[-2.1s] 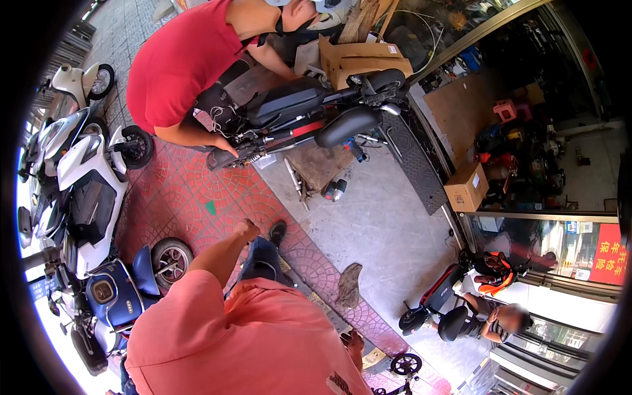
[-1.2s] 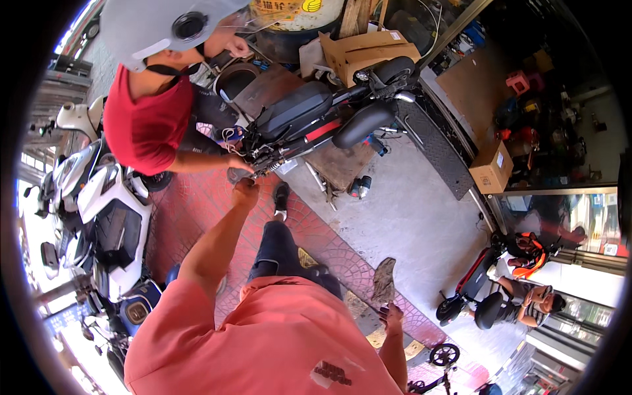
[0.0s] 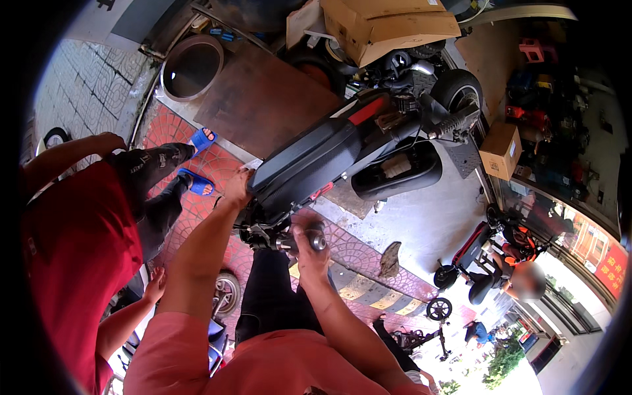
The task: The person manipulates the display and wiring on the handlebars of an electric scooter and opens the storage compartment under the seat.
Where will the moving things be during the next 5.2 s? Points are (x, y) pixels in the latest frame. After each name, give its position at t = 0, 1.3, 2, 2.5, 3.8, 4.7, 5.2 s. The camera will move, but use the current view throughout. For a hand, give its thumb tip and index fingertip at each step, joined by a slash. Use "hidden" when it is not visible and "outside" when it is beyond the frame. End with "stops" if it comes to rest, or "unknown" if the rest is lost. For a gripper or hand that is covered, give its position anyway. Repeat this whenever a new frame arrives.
black and red electric scooter: (341, 153) (340, 172) (339, 170) (337, 169) (449, 207) (447, 232) (447, 232)
left hand: (259, 182)/(256, 173) (248, 234)/(262, 224) (246, 235)/(259, 228) (245, 265)/(266, 252) (552, 122)/(537, 134) (293, 290)/(290, 287) (290, 288)/(288, 288)
right hand: (298, 228)/(299, 235) (386, 128)/(393, 117) (384, 123)/(389, 114) (359, 92)/(375, 91) (361, 319)/(355, 317) (416, 310)/(412, 307) (389, 319)/(385, 315)

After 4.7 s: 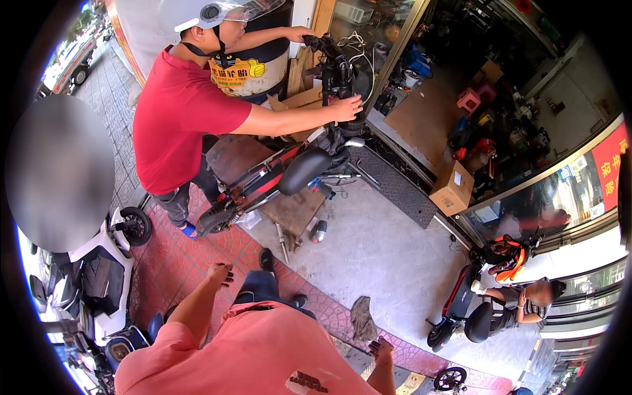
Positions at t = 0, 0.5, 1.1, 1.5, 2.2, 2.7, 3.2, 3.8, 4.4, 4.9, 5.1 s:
left hand: (229, 266)/(229, 269) (230, 272)/(229, 275) (235, 274)/(236, 276) (229, 284)/(229, 285) (237, 279)/(237, 280) (236, 284)/(236, 285) (239, 281)/(237, 282) stops
right hand: (379, 337)/(376, 337) (350, 354)/(347, 353) (359, 341)/(358, 341) (357, 344)/(354, 345) (358, 341)/(357, 342) stops

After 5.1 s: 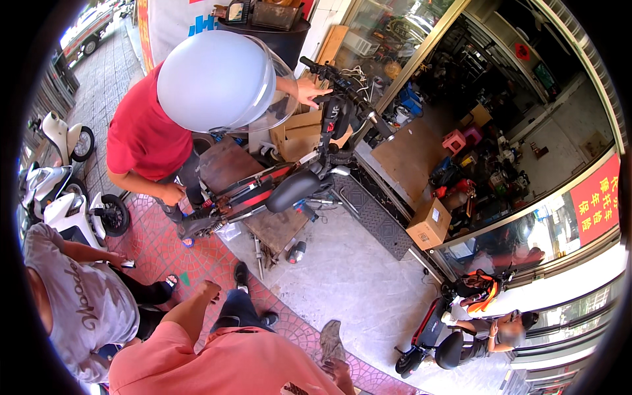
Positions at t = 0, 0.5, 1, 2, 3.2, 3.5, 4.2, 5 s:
black and red electric scooter: (298, 174) (298, 174) (298, 174) (325, 139) (331, 136) stops
left hand: (219, 289)/(217, 291) (217, 289)/(216, 291) (220, 274)/(219, 277) (340, 93)/(338, 88) (331, 89)/(333, 90) (334, 91)/(335, 92) (329, 99)/(331, 97) (327, 101)/(328, 97)
right hand: (331, 358)/(329, 359) (332, 354)/(329, 356) (386, 181)/(392, 178) (386, 93)/(388, 105) (388, 97)/(387, 109) stops

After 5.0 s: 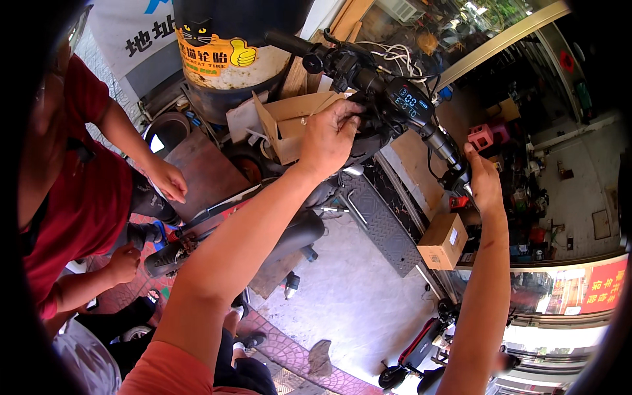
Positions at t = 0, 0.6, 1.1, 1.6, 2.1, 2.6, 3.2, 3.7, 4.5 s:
black and red electric scooter: (351, 158) (349, 148) (365, 147) (361, 139) (363, 133) (366, 137) (390, 144) (384, 137) (376, 130)
left hand: (356, 119)/(360, 110) (371, 101)/(367, 104) (377, 115)/(374, 123) (371, 106)/(372, 103) (375, 101)/(376, 95) (374, 104)/(379, 103) (385, 147)/(351, 106) (381, 140)/(356, 94) (395, 130)/(371, 97)
right hand: (471, 145)/(465, 154) (469, 148)/(466, 158) (470, 147)/(463, 155) (469, 149)/(463, 159) (469, 152)/(463, 163) (466, 169)/(460, 180) (423, 282)/(399, 228) (426, 157)/(419, 142) (399, 95)/(396, 91)

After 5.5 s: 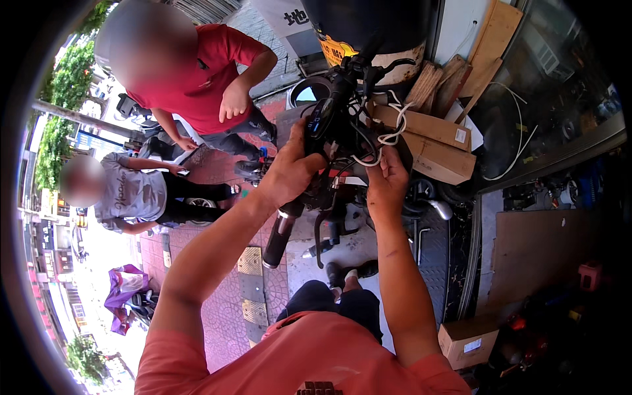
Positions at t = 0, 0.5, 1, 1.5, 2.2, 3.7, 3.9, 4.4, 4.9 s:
black and red electric scooter: (331, 163) (328, 188) (332, 172) (340, 168) (346, 177) (352, 180) (356, 180) (344, 179) (330, 184)
left hand: (322, 157)/(310, 122) (338, 156)/(324, 116) (340, 156)/(330, 119) (339, 148)/(322, 118) (336, 144)/(333, 126) (343, 139)/(332, 123) (343, 140)/(335, 124) (335, 141)/(332, 124) (337, 142)/(335, 124)
right hand: (368, 157)/(371, 141) (354, 201)/(359, 190) (359, 149)/(360, 129) (363, 145)/(353, 138) (361, 149)/(362, 142) (356, 134)/(361, 142) (361, 134)/(369, 143) (366, 134)/(371, 130) (325, 123)/(309, 117)

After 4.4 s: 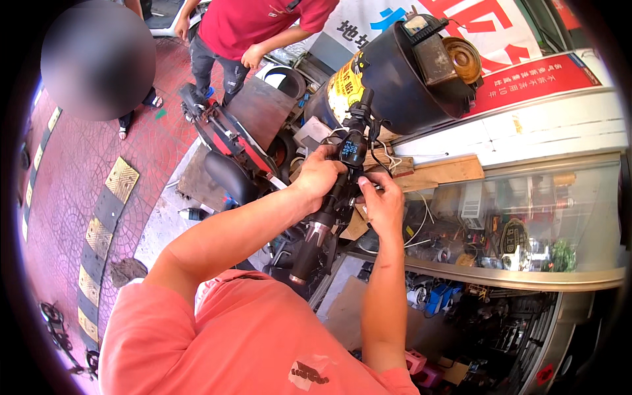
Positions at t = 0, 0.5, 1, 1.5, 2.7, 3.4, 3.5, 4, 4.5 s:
black and red electric scooter: (321, 193) (317, 191) (321, 179) (320, 178) (341, 169) (340, 171) (340, 171) (330, 166) (313, 170)
left hand: (343, 166)/(342, 151) (344, 168)/(345, 153) (343, 165)/(344, 153) (339, 166)/(338, 152) (357, 142)/(346, 113) (314, 199)/(332, 153) (316, 198)/(334, 153) (320, 206)/(333, 159) (344, 228)/(344, 191)
right hand: (365, 180)/(366, 179) (362, 158)/(359, 146) (342, 187)/(336, 191) (336, 193)/(332, 194) (303, 191)/(310, 193) (368, 168)/(363, 163) (367, 164)/(362, 160) (344, 146)/(350, 139) (357, 142)/(352, 140)

